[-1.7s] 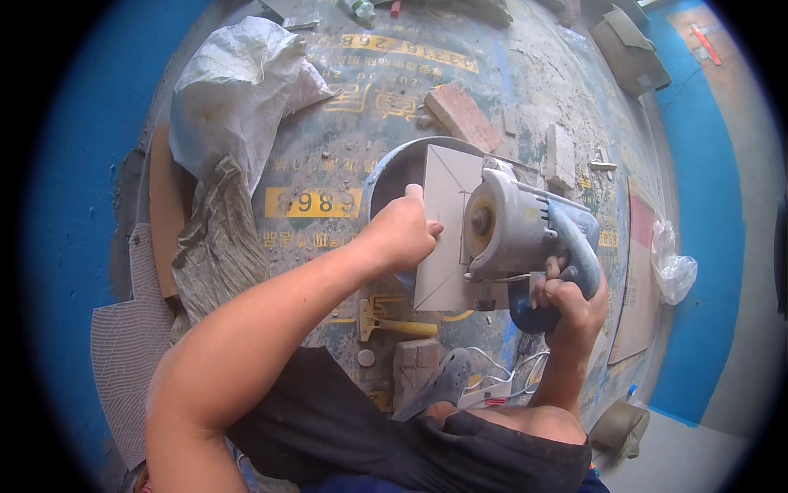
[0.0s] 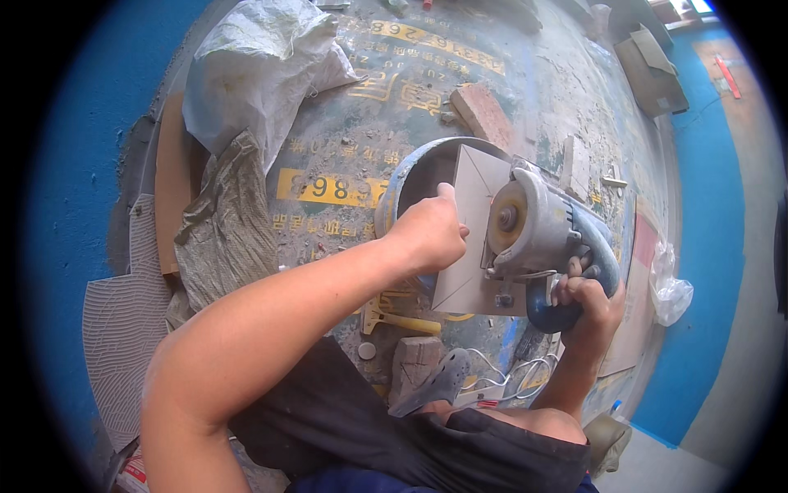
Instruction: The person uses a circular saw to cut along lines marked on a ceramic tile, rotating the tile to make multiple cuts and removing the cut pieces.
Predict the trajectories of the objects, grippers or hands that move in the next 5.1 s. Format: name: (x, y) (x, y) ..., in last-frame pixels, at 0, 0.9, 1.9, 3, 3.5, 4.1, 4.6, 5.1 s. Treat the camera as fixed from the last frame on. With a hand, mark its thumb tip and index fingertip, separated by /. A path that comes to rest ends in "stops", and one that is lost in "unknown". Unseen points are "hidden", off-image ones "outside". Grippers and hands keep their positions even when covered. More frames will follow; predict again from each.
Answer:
gray circular saw with blue handle: (547, 237) (546, 236) (543, 247) (539, 257) (541, 245) (541, 241) (611, 282) (607, 272)
beige ceramic tile with marked lines: (490, 232) (491, 232) (492, 234) (494, 234) (494, 234) (492, 232) (500, 233) (474, 263)
left hand: (462, 233)/(442, 206) (462, 230)/(442, 210) (465, 229)/(444, 208) (463, 228)/(444, 208) (462, 231)/(442, 210) (460, 229)/(438, 206) (444, 198)/(441, 214) (453, 191)/(437, 205)
right hand: (581, 281)/(582, 260) (580, 279)/(580, 255) (579, 288)/(582, 269) (578, 297)/(575, 275) (576, 277)/(577, 261) (576, 282)/(578, 261) (640, 333)/(642, 307) (630, 321)/(632, 294)

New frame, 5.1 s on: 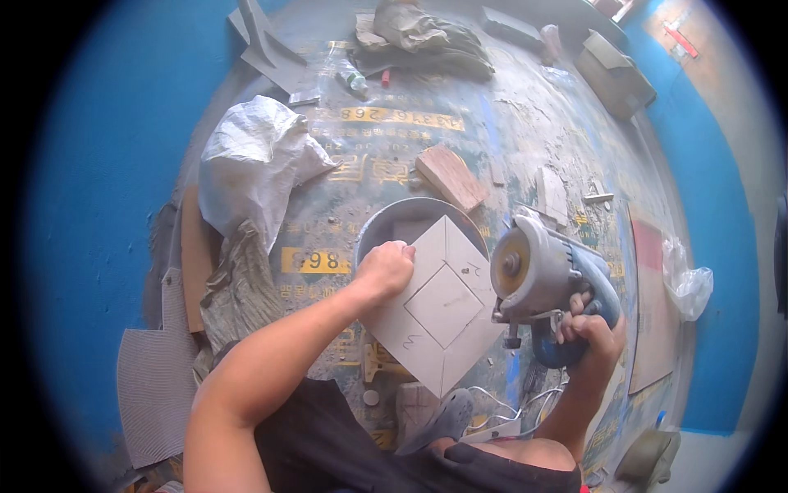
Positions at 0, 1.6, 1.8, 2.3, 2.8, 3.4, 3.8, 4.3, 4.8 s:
gray circular saw with blue handle: (549, 281) (497, 230) (493, 231) (494, 231) (495, 227) stops
right hand: (585, 320)/(586, 294) (526, 254)/(521, 233) (524, 255)/(519, 239) (523, 256)/(521, 243) (523, 251)/(520, 222) (523, 247)/(518, 231) (523, 245)/(517, 226) (524, 241)/(522, 231) (523, 242)/(523, 230)

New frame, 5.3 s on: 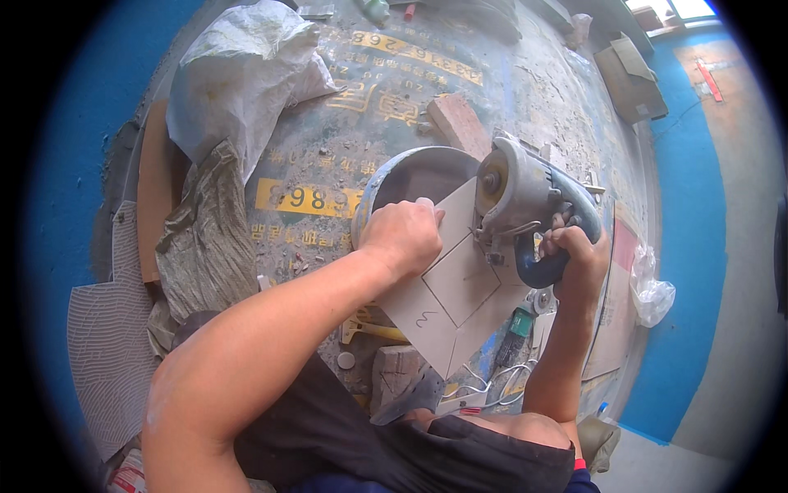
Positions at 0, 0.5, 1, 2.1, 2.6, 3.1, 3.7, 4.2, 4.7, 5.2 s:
gray circular saw with blue handle: (532, 201) (531, 203) (529, 208) (527, 221) (528, 230) (593, 282) (604, 321) (591, 299) (560, 246) (541, 218)
beige ceramic tile with marked lines: (462, 280) (462, 279) (462, 280) (463, 280) (463, 281) (457, 277) (427, 270) (427, 269) (450, 279) (456, 282)
left hand: (438, 212)/(419, 223) (439, 212)/(421, 224) (439, 211)/(422, 223) (440, 210)/(423, 223) (442, 210)/(425, 224) (434, 210)/(415, 221) (485, 219)/(461, 214) (401, 198)/(382, 199) (433, 208)/(408, 216) (438, 209)/(414, 217)
right hand: (563, 230)/(562, 218) (560, 233)/(561, 219) (560, 238)/(558, 224) (560, 252)/(561, 235) (559, 263)/(560, 247) (619, 335)/(621, 307) (616, 364)/(620, 343) (609, 342)/(609, 318) (582, 295)/(583, 271) (571, 256)/(566, 226)

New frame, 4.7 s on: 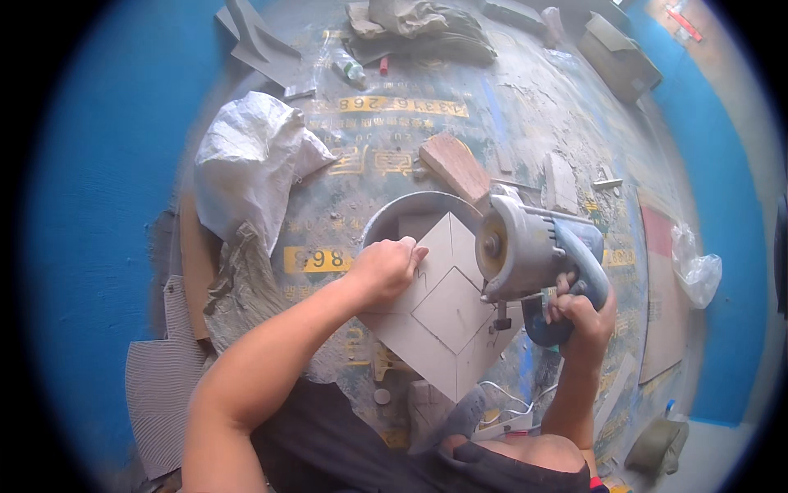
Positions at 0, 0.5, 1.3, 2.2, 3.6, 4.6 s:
gray circular saw with blue handle: (537, 256) (510, 234) (503, 227) (503, 225) (498, 210) (497, 208)
right hand: (569, 300)/(570, 275) (544, 264)/(539, 235) (537, 255)/(528, 223) (536, 248)/(529, 212) (533, 229)/(526, 211) (531, 225)/(526, 208)

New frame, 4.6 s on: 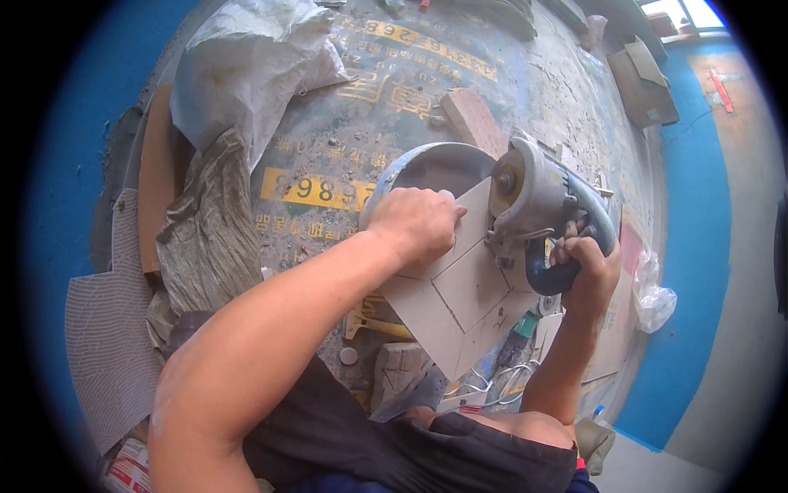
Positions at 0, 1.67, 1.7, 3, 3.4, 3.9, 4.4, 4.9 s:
gray circular saw with blue handle: (548, 207) (542, 222) (542, 223) (622, 303) (621, 327) (641, 322) stops
beige ceramic tile with marked lines: (472, 283) (468, 281) (468, 281) (474, 286) (503, 283) stops
trapezoid beige tile piece: hidden hidden hidden (508, 253) (524, 244) (575, 277) (566, 301) (569, 299)
left hand: (460, 210)/(437, 218) (458, 205)/(436, 214) (458, 205)/(436, 214) (488, 239)/(508, 218) (517, 242)/(521, 232) (602, 244)/(588, 242) (591, 275)/(574, 274) (593, 273)/(576, 270)
right hand: (579, 240)/(575, 219) (573, 257)/(575, 240) (573, 258)/(575, 240) (639, 352)/(640, 330) (630, 364)/(634, 348) (637, 366)/(641, 351) (642, 367)/(644, 348) (645, 367)/(645, 346)

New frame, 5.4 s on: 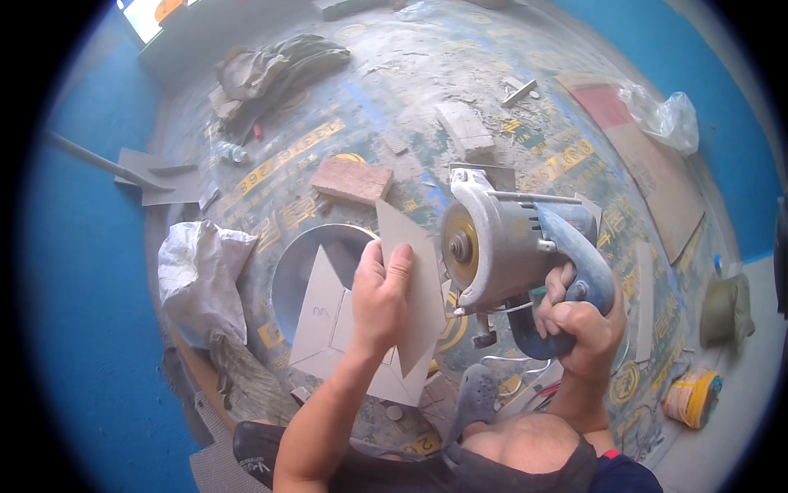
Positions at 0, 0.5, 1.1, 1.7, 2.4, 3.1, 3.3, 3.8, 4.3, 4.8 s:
gray circular saw with blue handle: (520, 256) (500, 267) (494, 270) (494, 262) (479, 270) (522, 246) (520, 246) (512, 245) (533, 241) (492, 255)
beige ceramic tile with marked lines: (352, 329) (352, 329) (352, 329) (352, 329) (352, 329) (352, 329) (352, 329) (352, 329) (372, 327) (368, 310)
trapezoid beige tile piece: (415, 287) (398, 265) (377, 252) (383, 260) (362, 259) (273, 408) (275, 403) (252, 409) (252, 409) hidden
left hand: (402, 245)/(409, 248) (393, 226)/(394, 225) (362, 215)/(365, 215) (356, 226)/(360, 227) (337, 223)/(344, 224) (281, 407)/(269, 403) (276, 411)/(260, 407) (376, 386)/(384, 392) (343, 375)/(345, 350) (320, 268)/(313, 280)
right hand: (567, 307)/(560, 267) (554, 315)/(549, 286) (551, 313)/(541, 283) (550, 310)/(537, 280) (540, 307)/(529, 276) (589, 267)/(576, 242) (588, 269)/(575, 240) (583, 279)/(570, 245) (595, 277)/(586, 245) (555, 289)/(546, 251)

